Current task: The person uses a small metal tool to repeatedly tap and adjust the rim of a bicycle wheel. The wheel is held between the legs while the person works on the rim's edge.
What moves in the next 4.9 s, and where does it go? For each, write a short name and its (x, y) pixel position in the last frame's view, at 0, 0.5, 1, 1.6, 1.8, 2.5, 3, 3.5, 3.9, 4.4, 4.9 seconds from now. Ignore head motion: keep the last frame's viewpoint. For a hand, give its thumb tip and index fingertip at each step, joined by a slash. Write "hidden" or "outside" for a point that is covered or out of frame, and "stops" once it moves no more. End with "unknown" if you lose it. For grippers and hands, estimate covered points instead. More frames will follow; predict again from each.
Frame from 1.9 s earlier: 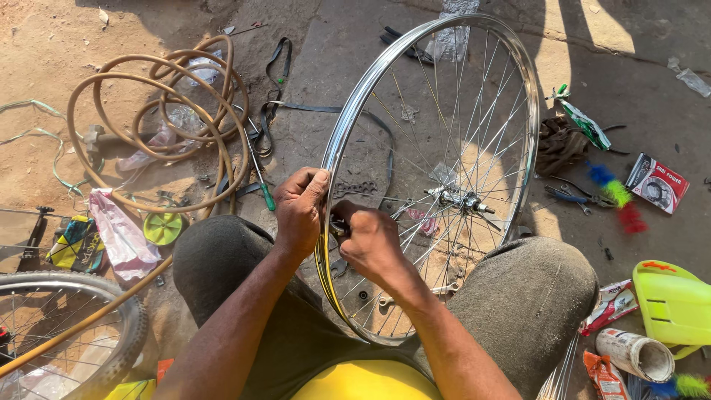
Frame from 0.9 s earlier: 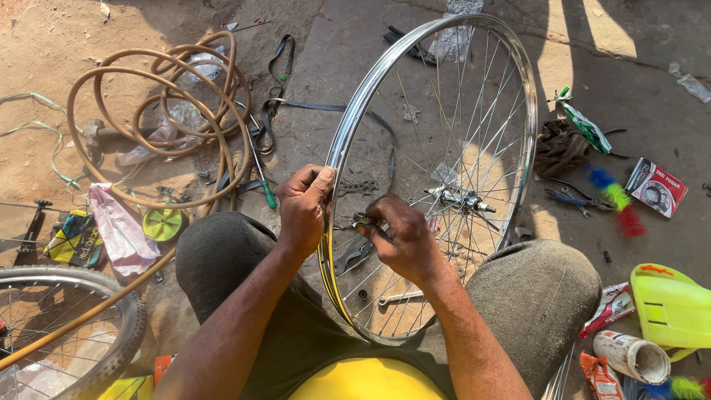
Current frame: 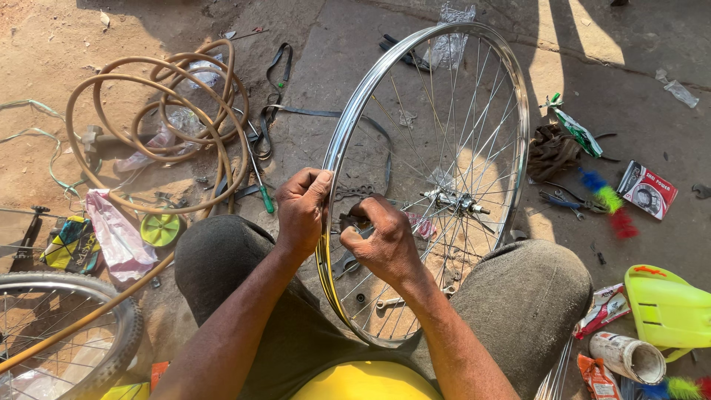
small metal spoke wrench: (354, 223) (344, 225) (340, 225) (344, 227) (360, 224) (358, 203) (344, 200) (336, 227) stops
left hand: (323, 174)/(335, 181) (322, 173)/(333, 179) (320, 171)/(330, 185) (323, 172)/(330, 188) (322, 173)/(330, 187) (319, 173)/(329, 183) (330, 153)/(340, 165) (329, 168)/(334, 183) stops
right hand: (354, 231)/(359, 219) (346, 231)/(344, 222) (342, 243)/(335, 229) (340, 250)/(339, 230) (352, 231)/(355, 227) (352, 210)/(360, 211) (352, 201)/(339, 190) (336, 222)/(337, 218) (336, 248)/(337, 225) (335, 232)/(341, 223) (341, 231)/(335, 217)

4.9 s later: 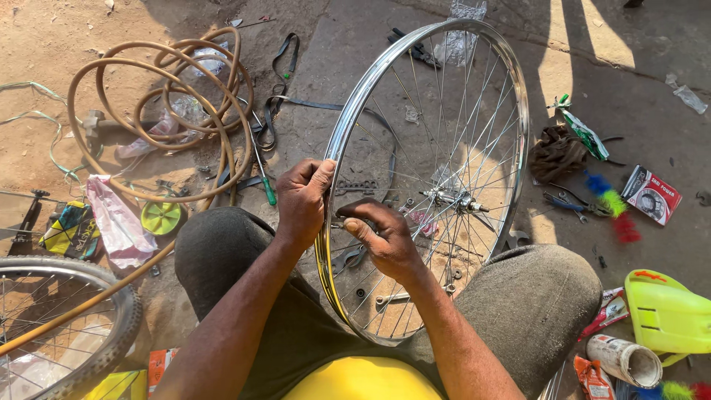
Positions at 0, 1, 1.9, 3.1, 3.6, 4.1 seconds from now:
right hand: (343, 227)/(338, 213) (337, 224)/(335, 218) (340, 244)/(346, 235) (343, 232)/(348, 222) (342, 233)/(345, 217) (349, 224)/(348, 214)

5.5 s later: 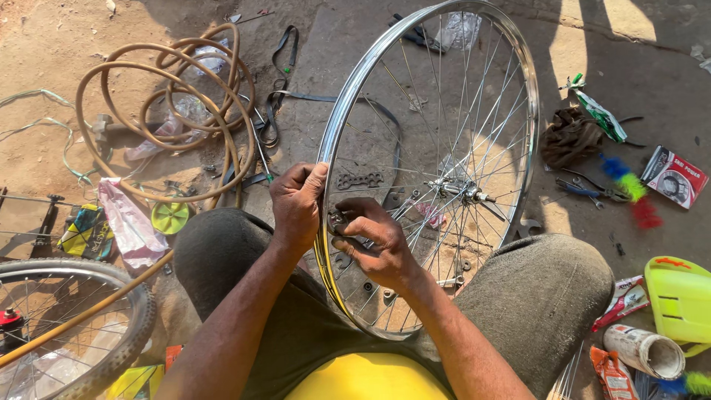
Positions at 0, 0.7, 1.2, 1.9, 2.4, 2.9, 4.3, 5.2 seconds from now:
small metal spoke wrench: (338, 221) (338, 226) (346, 222) (344, 226) (347, 222) (344, 225) (334, 223) (353, 202)
left hand: (322, 169)/(329, 182) (322, 171)/(329, 184) (316, 169)/(325, 182) (322, 168)/(327, 183) (322, 168)/(329, 181) (322, 168)/(329, 181) (319, 165)/(326, 183) (317, 166)/(321, 194)
right hand: (337, 243)/(344, 233) (333, 247)/(342, 236) (335, 233)/(345, 221) (340, 236)/(341, 219) (343, 231)/(347, 216) (342, 235)/(343, 214) (337, 242)/(338, 234) (355, 219)/(358, 205)

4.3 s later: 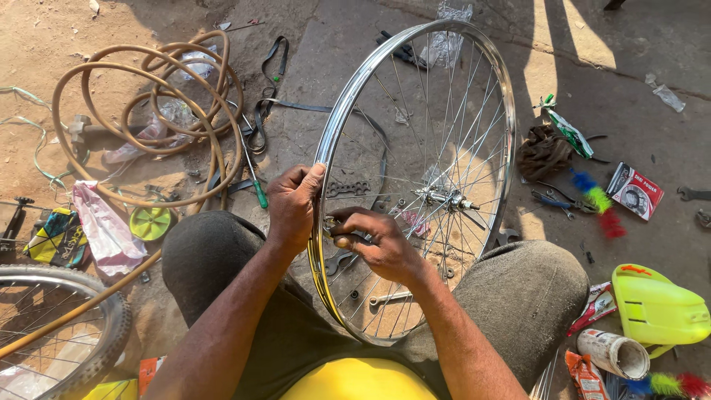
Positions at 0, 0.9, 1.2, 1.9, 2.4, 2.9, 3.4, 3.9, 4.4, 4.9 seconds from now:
small metal spoke wrench: (332, 224) (352, 203) (332, 210) (345, 228) (331, 228) (341, 225) (332, 224) (346, 221) (342, 223) (349, 222)
right hand: (335, 243)/(336, 235) (354, 220)/(358, 206) (339, 214)/(331, 207) (343, 221)/(338, 208) (346, 226)/(337, 210) (333, 245)/(331, 223) (335, 242)/(340, 227) (340, 230)/(346, 217) stops

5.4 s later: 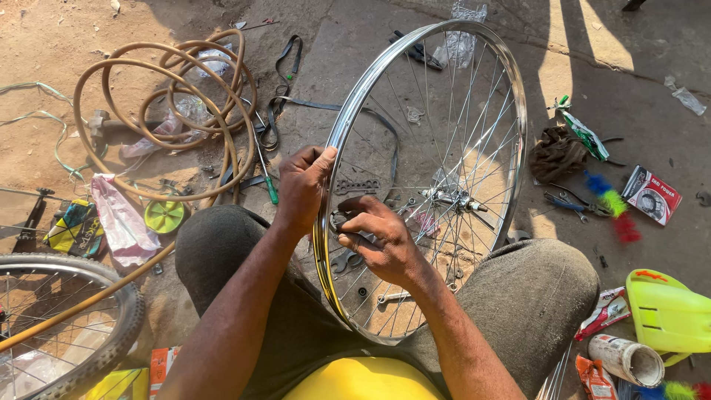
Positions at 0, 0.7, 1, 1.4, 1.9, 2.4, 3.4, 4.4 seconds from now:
small metal spoke wrench: (339, 222) (359, 206) (342, 204) (343, 209) stops
left hand: (329, 150)/(333, 172) (326, 162)/(334, 171) (325, 162)/(334, 167) (327, 162)/(335, 168) (329, 163)/(336, 175) (325, 164)/(332, 179) (328, 166)/(333, 183) (322, 163)/(331, 178)
right hand: (340, 239)/(342, 227) (359, 221)/(364, 207) (345, 211)/(336, 199) (341, 211)/(347, 191) (339, 207)/(343, 189) (333, 224)/(346, 200) (344, 221)/(348, 206) (336, 221)/(343, 202)

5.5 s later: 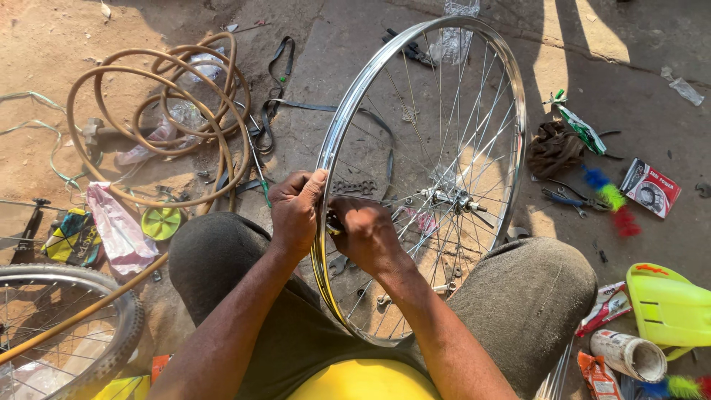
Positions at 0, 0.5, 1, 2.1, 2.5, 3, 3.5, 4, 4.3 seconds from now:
small metal spoke wrench: (333, 224) (333, 238) (339, 245) (336, 227) (340, 230) (334, 233) (336, 234) (363, 202) (342, 202)
left hand: (320, 174)/(329, 186) (321, 171)/(327, 185) (327, 166)/(332, 167) (324, 166)/(330, 164) (326, 169)/(332, 171) stops
right hand: (340, 223)/(337, 215) (334, 257)/(339, 249) (334, 261)/(331, 236) (346, 229)/(344, 218) (352, 231)/(352, 224) (337, 228)/(334, 221) (353, 239)/(346, 223) (359, 218)/(364, 206) (348, 205)/(338, 195)

